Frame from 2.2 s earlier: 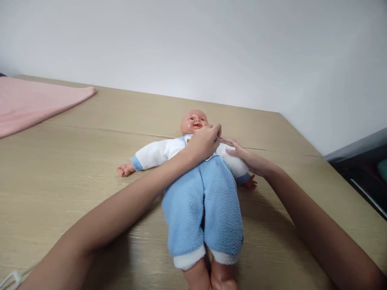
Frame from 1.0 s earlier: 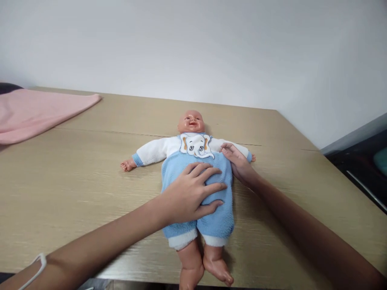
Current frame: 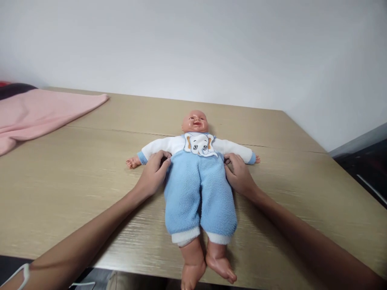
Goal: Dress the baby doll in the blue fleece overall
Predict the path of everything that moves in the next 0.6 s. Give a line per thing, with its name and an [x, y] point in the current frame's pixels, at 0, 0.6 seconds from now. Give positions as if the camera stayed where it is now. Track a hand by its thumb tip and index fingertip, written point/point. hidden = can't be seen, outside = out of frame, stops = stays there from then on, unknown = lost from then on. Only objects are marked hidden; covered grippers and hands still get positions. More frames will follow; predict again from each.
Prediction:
right hand: [224, 163]/[222, 163] [224, 154]/[225, 156]

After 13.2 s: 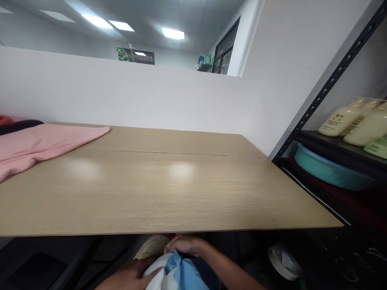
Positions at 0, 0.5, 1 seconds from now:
baby doll in white top with blue cuffs: [162, 275] [159, 284] outside
blue fleece overall: [184, 274] [193, 282] outside
right hand: [170, 254]/[166, 259] [191, 266]/[187, 267] [221, 277]/[222, 277]

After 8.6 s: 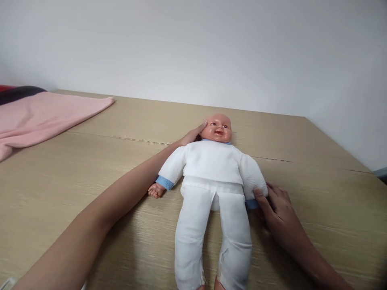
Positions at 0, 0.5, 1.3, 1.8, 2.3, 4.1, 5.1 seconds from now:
left hand: [205, 120]/[214, 127] [209, 120]/[217, 127] outside outside outside outside/[213, 274] unknown
right hand: [255, 189]/[249, 186] [254, 188]/[247, 186] [275, 285]/[271, 265] outside outside outside unknown

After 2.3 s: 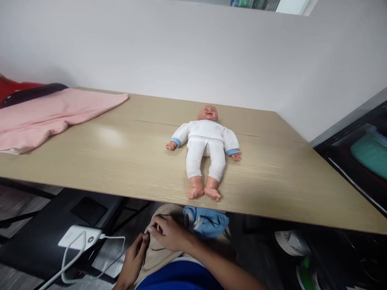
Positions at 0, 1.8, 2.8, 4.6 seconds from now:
blue fleece overall: [207, 221] [204, 237] [217, 272] [222, 289]
left hand: [149, 235]/[149, 244] [210, 212]/[208, 202] [193, 289]/[198, 256] [195, 286]/[209, 275]
right hand: [151, 230]/[153, 233] [223, 213]/[220, 212] [229, 264]/[207, 236] outside/[196, 256]

